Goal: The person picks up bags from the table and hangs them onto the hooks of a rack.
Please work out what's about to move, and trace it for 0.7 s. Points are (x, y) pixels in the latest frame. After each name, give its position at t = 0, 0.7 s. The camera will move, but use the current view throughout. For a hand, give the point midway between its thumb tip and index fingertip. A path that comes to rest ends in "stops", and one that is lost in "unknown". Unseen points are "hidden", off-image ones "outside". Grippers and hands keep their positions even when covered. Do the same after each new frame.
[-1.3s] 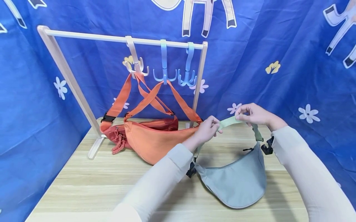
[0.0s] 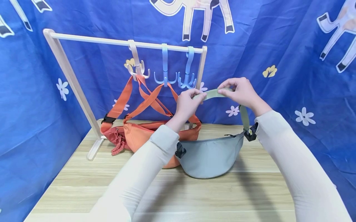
gray-green crescent bag: (210, 157) (203, 150)
left hand: (196, 94) (183, 79)
right hand: (209, 90) (196, 75)

